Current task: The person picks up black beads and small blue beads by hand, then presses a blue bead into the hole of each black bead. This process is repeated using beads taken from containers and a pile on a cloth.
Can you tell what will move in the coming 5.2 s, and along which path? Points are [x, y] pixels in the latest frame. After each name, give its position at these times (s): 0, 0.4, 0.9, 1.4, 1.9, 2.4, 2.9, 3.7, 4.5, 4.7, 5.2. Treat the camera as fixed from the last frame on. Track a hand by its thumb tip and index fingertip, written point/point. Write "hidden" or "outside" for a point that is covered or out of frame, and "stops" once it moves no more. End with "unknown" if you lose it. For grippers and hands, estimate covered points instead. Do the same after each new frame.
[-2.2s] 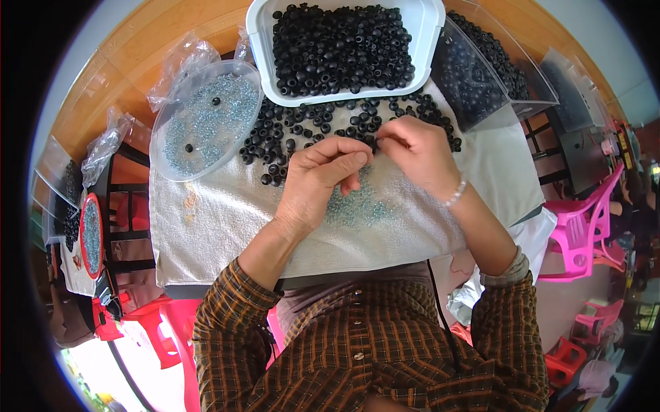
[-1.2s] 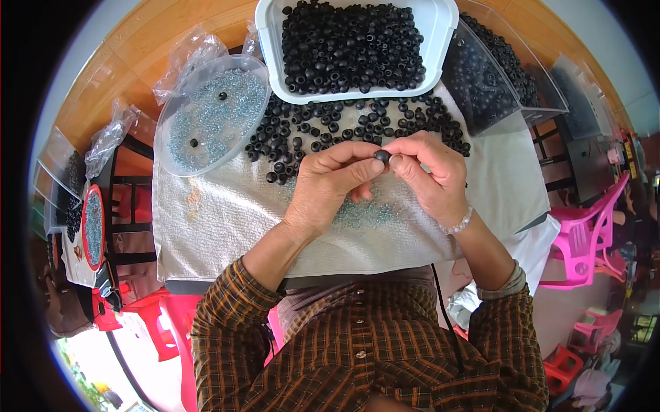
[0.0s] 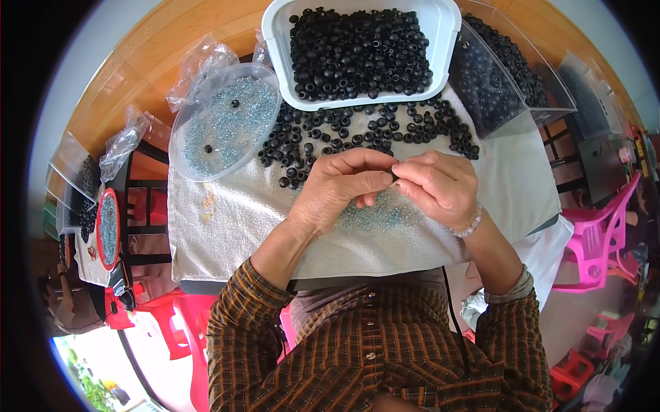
small black bead plug: hidden hidden hidden hidden hidden hidden hidden [399, 191] [474, 186] stops
right hand: [400, 179]/[403, 172] [402, 177]/[406, 172] [402, 176]/[407, 173] [400, 171]/[406, 170] [399, 178]/[405, 173] [400, 178]/[408, 176] [399, 181]/[406, 176] [406, 193]/[415, 188] [403, 191]/[406, 187] [395, 192]/[398, 189] [409, 181]/[409, 177]

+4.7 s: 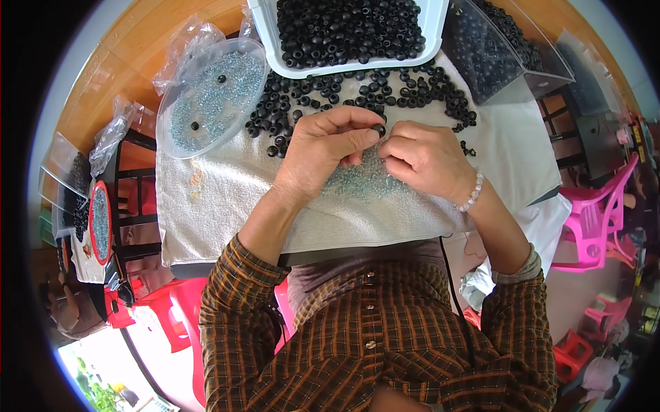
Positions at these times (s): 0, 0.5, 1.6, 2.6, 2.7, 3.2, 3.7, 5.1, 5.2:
round black bead: [378, 131] [382, 139] [389, 145] [388, 139] [389, 139] [390, 139] [393, 143] stops
small black bead plug: [472, 152] [472, 152] hidden [414, 136] [406, 135] [401, 138] [400, 143] hidden hidden
left hand: [374, 134]/[380, 124] [380, 144]/[386, 134] [386, 149]/[392, 136] [384, 144]/[389, 132] [384, 143]/[390, 131] [386, 141]/[391, 131] [388, 147]/[393, 137] stops
right hand: [391, 158]/[393, 155] [405, 146]/[405, 141] [413, 140]/[416, 130] [420, 142]/[417, 137] [412, 140]/[410, 132] [403, 147]/[406, 130] [403, 147]/[404, 135] stops

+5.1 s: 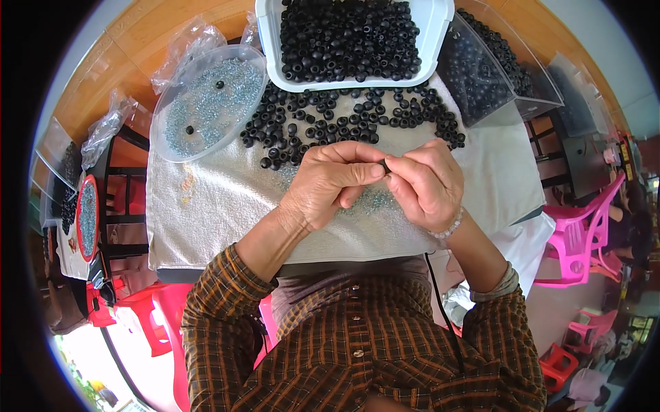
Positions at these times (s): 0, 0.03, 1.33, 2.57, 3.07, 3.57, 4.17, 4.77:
round black bead: hidden hidden hidden hidden hidden [388, 148] [385, 155] [362, 130]
left hand: [378, 167]/[383, 159] [378, 166]/[383, 158] [375, 155]/[381, 156] [376, 160]/[381, 163] [376, 159]/[381, 162] [377, 157]/[382, 153] [380, 158]/[388, 153] [350, 130]/[364, 128]
right hand: [394, 171]/[393, 159] [393, 171]/[393, 158] [414, 182]/[407, 175] [451, 149]/[447, 143] [417, 127]/[419, 119] [397, 150]/[399, 136] [392, 159]/[395, 149] [377, 179]/[376, 172]

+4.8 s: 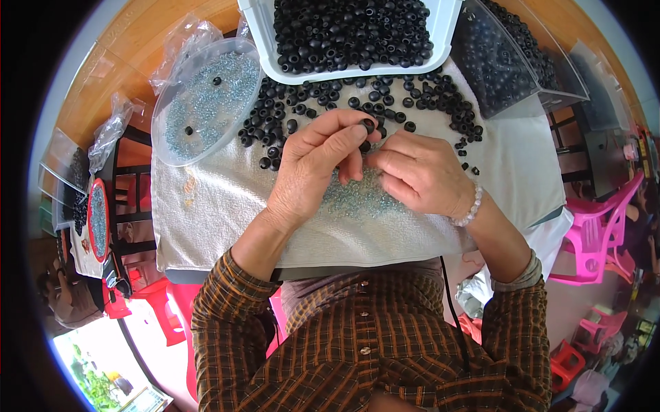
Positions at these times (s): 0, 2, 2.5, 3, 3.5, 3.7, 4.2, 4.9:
round black bead: [367, 126] [387, 153] [389, 153] [393, 157] [396, 159] stops
small black bead plug: [475, 171] hidden hidden [466, 166] [431, 160] [415, 149] [404, 156] [404, 157]
left hand: [353, 126]/[370, 123] [382, 161]/[391, 148] [381, 157]/[392, 148] [383, 161]/[395, 153] [386, 163]/[398, 155] [386, 160]/[397, 153] [389, 159]/[398, 153] [393, 162]/[401, 157]
right hand: [386, 177]/[385, 170] [408, 152]/[407, 144] [414, 154]/[414, 145] [479, 163]/[474, 157] [437, 164]/[434, 150] [418, 153]/[417, 136] [415, 162]/[414, 149] [405, 169]/[414, 150]

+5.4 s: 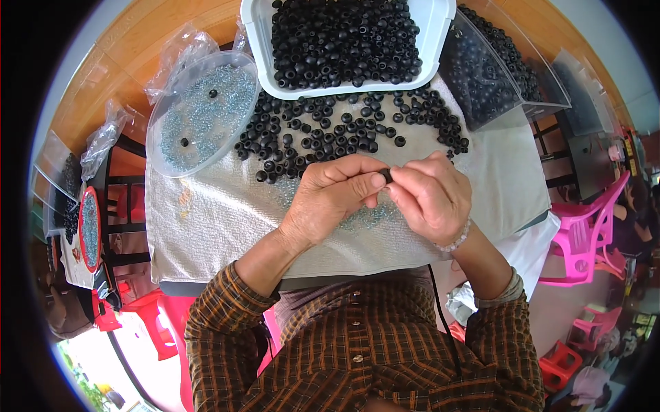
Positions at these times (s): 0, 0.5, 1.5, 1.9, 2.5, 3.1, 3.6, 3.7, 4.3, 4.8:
round black bead: [385, 176] [388, 182] [402, 180] [408, 179] hidden hidden hidden hidden hidden hidden
left hand: [379, 173]/[390, 167] [380, 182]/[393, 179] [378, 174]/[392, 175] [383, 179]/[395, 173] [366, 160]/[378, 158] [360, 151]/[371, 148] [371, 161]/[379, 151] [373, 163]/[382, 150] [368, 154]/[377, 152] unknown
right hand: [393, 181]/[398, 171] [392, 189]/[399, 181] [390, 182]/[390, 167] [423, 173]/[428, 159] [459, 162]/[459, 159] [401, 189]/[399, 181] [389, 164]/[390, 151] [389, 164]/[390, 154] [403, 198]/[395, 196] [395, 202]/[393, 200]

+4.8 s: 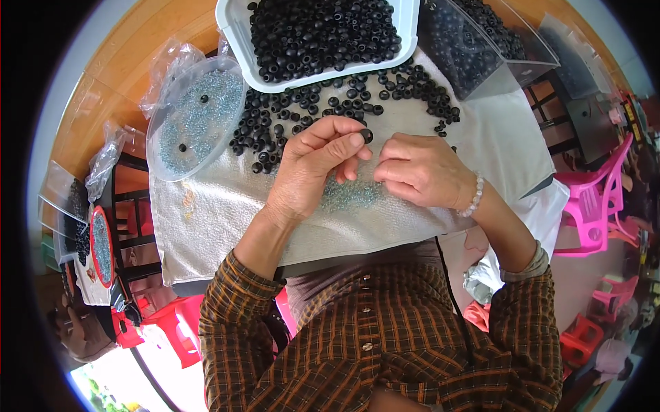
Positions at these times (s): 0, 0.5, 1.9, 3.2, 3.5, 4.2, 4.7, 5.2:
round black bead: [366, 135] [366, 139] [369, 145] hidden [380, 151] [368, 137] [370, 141] [374, 147]
small black bead plug: [454, 149] hidden hidden [452, 150] [420, 148] [376, 136] stops
right hand: [391, 178]/[387, 176] [399, 170]/[394, 167] [380, 141]/[386, 136] [465, 149]/[457, 143] [433, 152]/[428, 143] [389, 140]/[384, 131] stops

